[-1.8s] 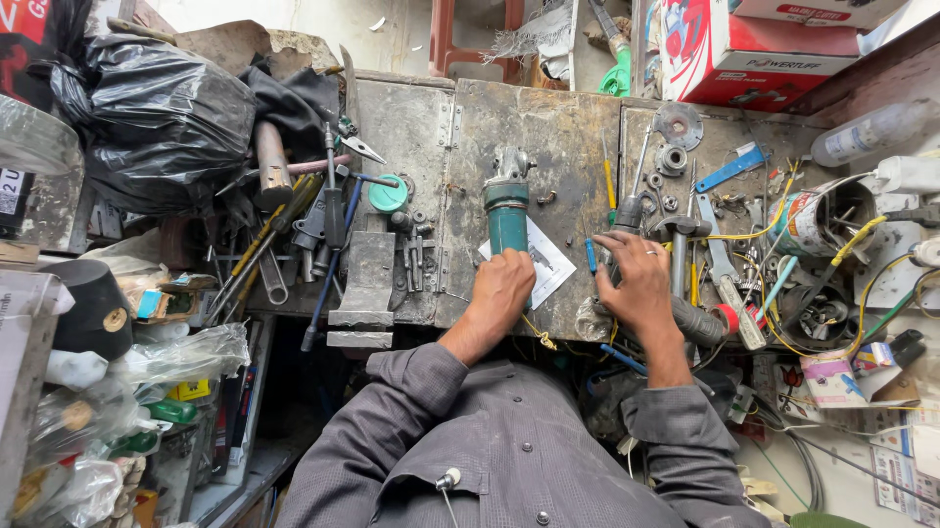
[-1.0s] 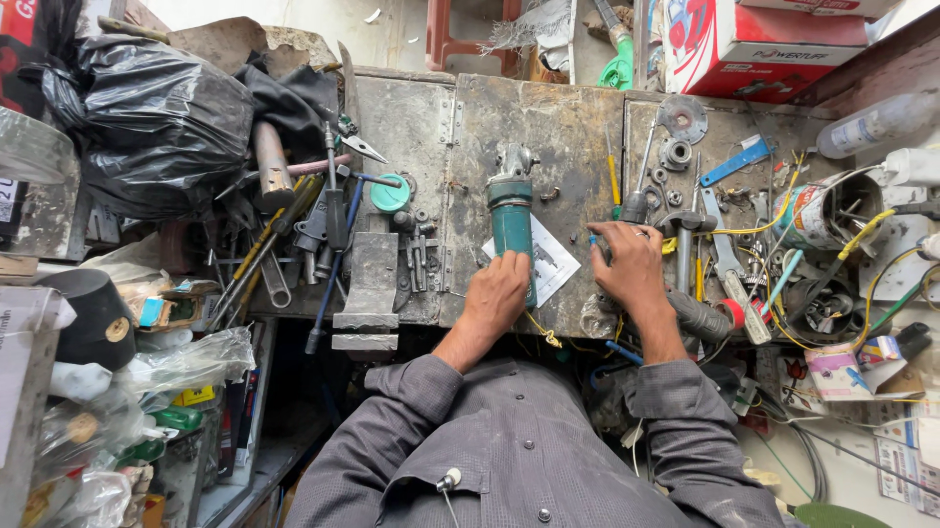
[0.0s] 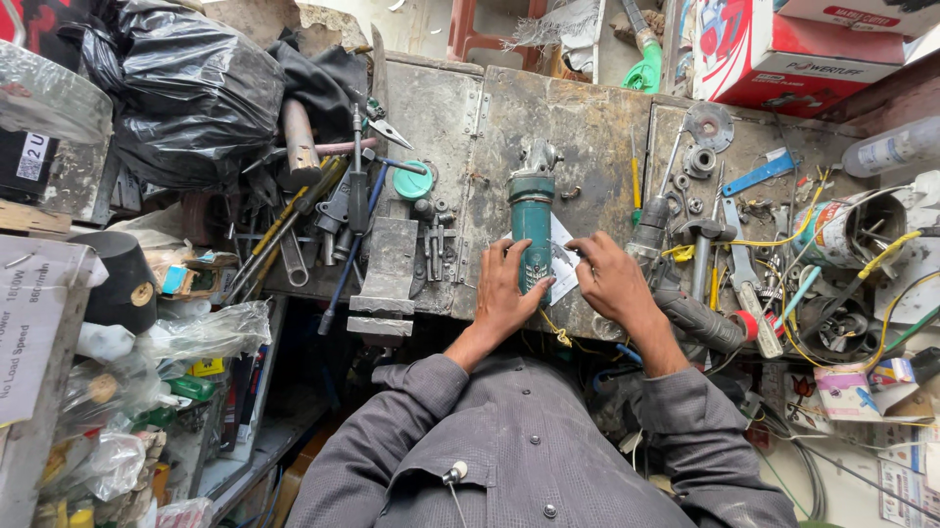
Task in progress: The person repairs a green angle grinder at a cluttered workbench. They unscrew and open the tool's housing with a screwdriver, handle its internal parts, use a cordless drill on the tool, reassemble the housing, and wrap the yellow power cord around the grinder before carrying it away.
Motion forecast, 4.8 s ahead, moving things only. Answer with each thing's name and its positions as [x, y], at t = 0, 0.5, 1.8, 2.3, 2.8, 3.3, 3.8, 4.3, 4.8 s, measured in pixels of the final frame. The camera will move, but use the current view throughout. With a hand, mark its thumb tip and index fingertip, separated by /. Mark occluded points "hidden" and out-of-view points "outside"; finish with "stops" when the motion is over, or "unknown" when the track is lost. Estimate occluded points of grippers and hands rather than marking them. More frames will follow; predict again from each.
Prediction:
green angle grinder: [530, 220] [525, 208] [518, 194] [519, 194] [518, 191] [518, 190] [528, 196] [529, 200] [533, 203]
small blue screwdriver: [574, 252] [555, 241] hidden [553, 229] [555, 231] [557, 233] [559, 236] [576, 244] [572, 259]
grey cordless drill: [645, 268] [645, 268] [645, 268] [645, 268] [645, 268] [645, 268] [645, 268] [645, 268] [630, 244]
left hand: [549, 280]/[525, 241] [542, 265]/[520, 226] [532, 247]/[513, 216] [536, 248]/[514, 212] [536, 242]/[515, 207] [535, 243]/[513, 207] [548, 247]/[529, 214] [554, 254]/[529, 218] [556, 264]/[534, 222]
right hand: [583, 261]/[573, 245] [552, 240]/[558, 235] [546, 215]/[551, 210] [538, 218]/[542, 210] [552, 221]/[551, 218] [535, 217]/[540, 213] [549, 225]/[547, 222] [576, 231]/[571, 223] [636, 278]/[640, 237]

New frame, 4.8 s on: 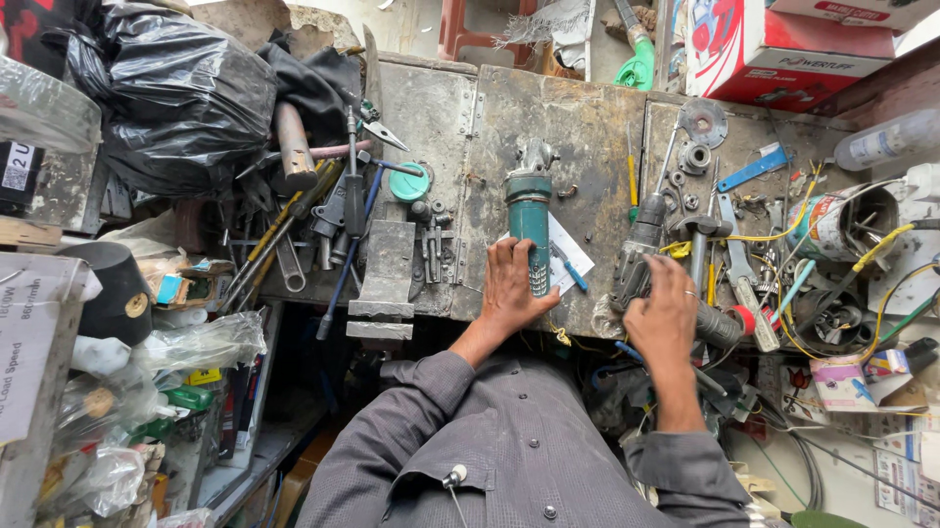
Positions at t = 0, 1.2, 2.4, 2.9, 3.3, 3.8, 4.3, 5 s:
green angle grinder: [529, 217] [515, 212] [499, 205] [504, 207] [519, 207] [538, 209] stops
grey cordless drill: [639, 264] [653, 374] [581, 298] [648, 323] [700, 283] [643, 272] [623, 265] [623, 265]
green vented housing cover: [538, 276] [538, 276] [538, 276] [538, 276] [524, 268] [529, 250] [500, 254] [499, 253]
left hand: [555, 287]/[530, 241] [530, 257]/[509, 239] [515, 249]/[487, 228] [520, 255]/[498, 234] [528, 252]/[522, 232] [542, 236]/[532, 225] [509, 239]/[504, 226] [514, 258]/[508, 238]
right hand: [647, 302]/[650, 256] [631, 410]/[659, 355] [545, 331]/[561, 254] [633, 382]/[634, 308] [675, 317]/[713, 270] [672, 299]/[675, 250] [663, 311]/[663, 252] [582, 252]/[586, 242]

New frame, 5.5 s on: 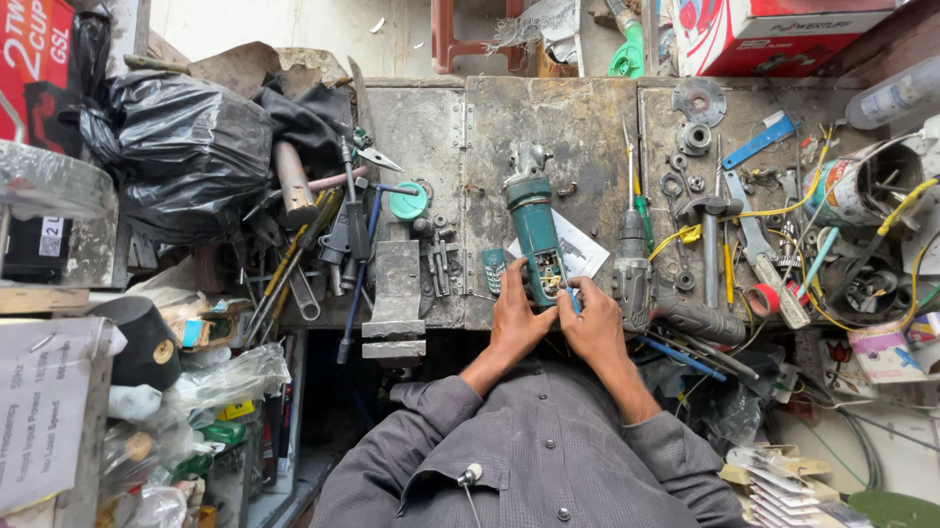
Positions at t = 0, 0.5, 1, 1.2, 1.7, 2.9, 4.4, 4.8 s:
green angle grinder: [533, 223] [536, 211] [539, 209] [539, 209] [544, 210] [552, 227] stops
small blue screwdriver: [571, 295] [555, 286] [557, 282] [557, 280] [559, 276] [579, 276] [581, 257] [581, 262]
left hand: [563, 303]/[524, 256] [560, 286]/[535, 242] [554, 255]/[548, 219] [555, 250]/[549, 221] [558, 236]/[558, 230] [559, 254]/[560, 251] stops
right hand: [562, 291]/[569, 284] [569, 275]/[573, 259] [567, 263]/[573, 254] [568, 265]/[574, 256] [578, 266]/[583, 256] [595, 286]/[593, 274] [596, 273]/[583, 264] [588, 274]/[581, 266]

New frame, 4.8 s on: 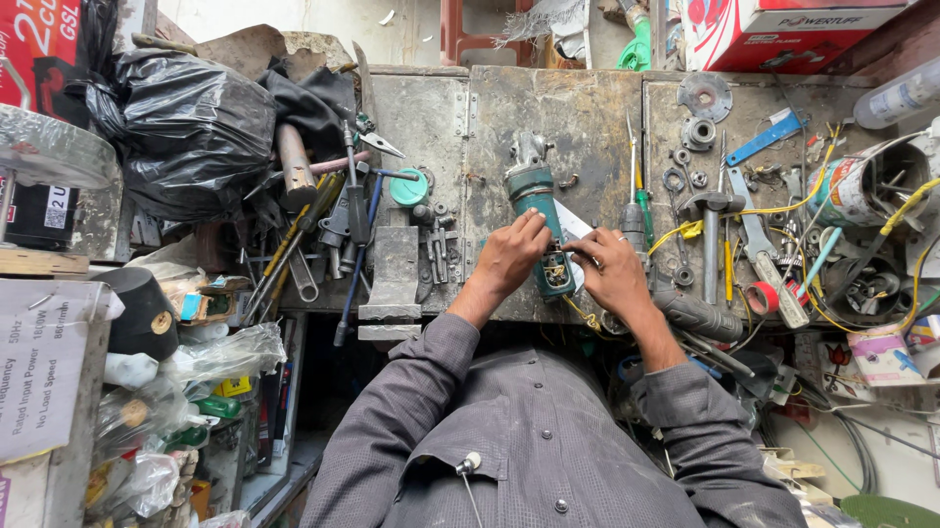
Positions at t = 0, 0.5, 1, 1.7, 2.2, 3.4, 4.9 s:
small blue screwdriver: [576, 254] [584, 256] [582, 255] [587, 263] hidden [611, 233] [608, 252]
left hand: [537, 237]/[538, 235] [540, 235]/[539, 235] [551, 234]/[541, 234] [558, 235]/[544, 233] [554, 236]/[541, 235] [547, 231]/[532, 231] [550, 223]/[536, 223]
right hand: [573, 259]/[566, 250] [577, 260]/[571, 247] [576, 259]/[573, 247] [582, 271]/[581, 263] [553, 251]/[564, 244] [596, 231]/[607, 216] [594, 240]/[587, 241]

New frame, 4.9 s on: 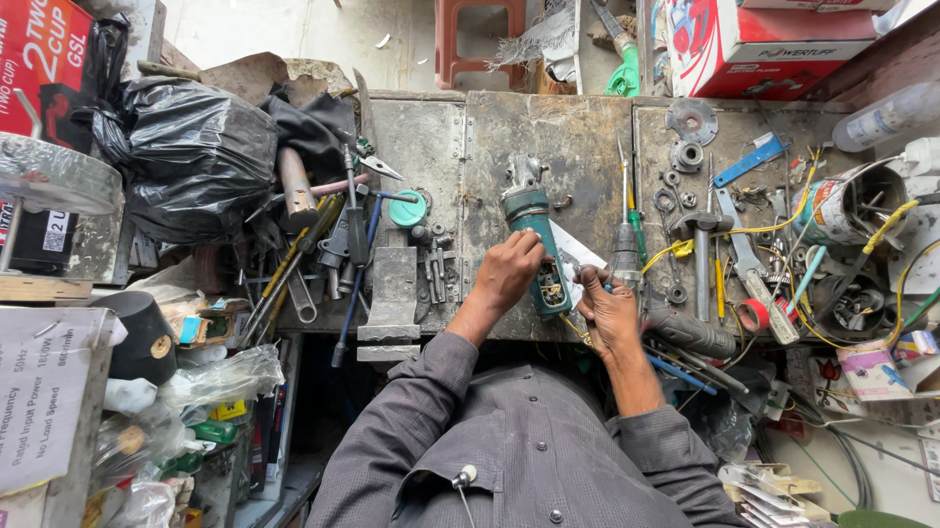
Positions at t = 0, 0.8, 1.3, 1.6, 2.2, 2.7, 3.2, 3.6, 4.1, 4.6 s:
green angle grinder: [532, 233] [531, 235] [525, 234] [526, 236] [526, 237] [528, 238] [524, 239] [519, 236] [513, 232] [511, 233]
small blue screwdriver: [604, 285] [578, 263] [575, 265] [574, 268] [572, 273] [574, 276] [581, 277] [566, 278] [549, 270] [545, 275]
left hand: [547, 258]/[533, 257] [537, 259]/[532, 258] [539, 259]/[528, 258] [538, 260]/[529, 259] [536, 263]/[531, 260] [536, 263]/[532, 260] [540, 266]/[526, 265] [537, 262]/[523, 261] [529, 258]/[516, 258] [526, 259]/[513, 258]
right hand: [590, 272]/[582, 273] [554, 257]/[556, 249] [555, 263]/[554, 252] [556, 269]/[554, 255] [554, 269]/[552, 256] [552, 272]/[552, 256] [563, 268]/[561, 262] [544, 274]/[559, 267] [528, 269]/[560, 251] [525, 270]/[557, 246]

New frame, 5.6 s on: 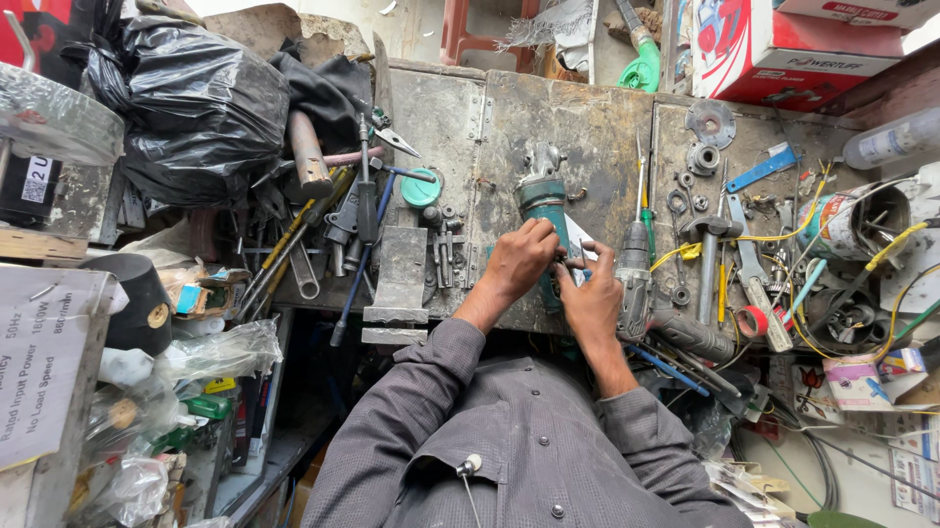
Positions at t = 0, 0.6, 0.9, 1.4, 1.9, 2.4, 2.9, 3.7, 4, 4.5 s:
green angle grinder: [545, 223] [550, 220] [551, 220] [555, 225] [557, 235] [554, 234] [554, 235] [558, 234] stops
small blue screwdriver: [579, 273] [585, 274] [586, 274] [591, 281] [603, 286] [604, 287] [599, 291] hidden hidden hidden
left hand: [560, 248]/[545, 249] [566, 246]/[550, 246] [570, 247]/[555, 243] [565, 250]/[560, 246] [559, 275]/[561, 263] [558, 276]/[560, 263] [560, 278]/[561, 266] [561, 278]/[557, 268] [562, 279]/[562, 267] [567, 283]/[574, 276]
right hand: [557, 266]/[589, 244] [564, 267]/[582, 257] [566, 264]/[580, 256] [569, 271]/[588, 259] [573, 275]/[593, 260] [572, 274]/[595, 263] [571, 282]/[589, 273] [577, 272]/[591, 260] [582, 278]/[593, 269] [578, 289]/[592, 272]

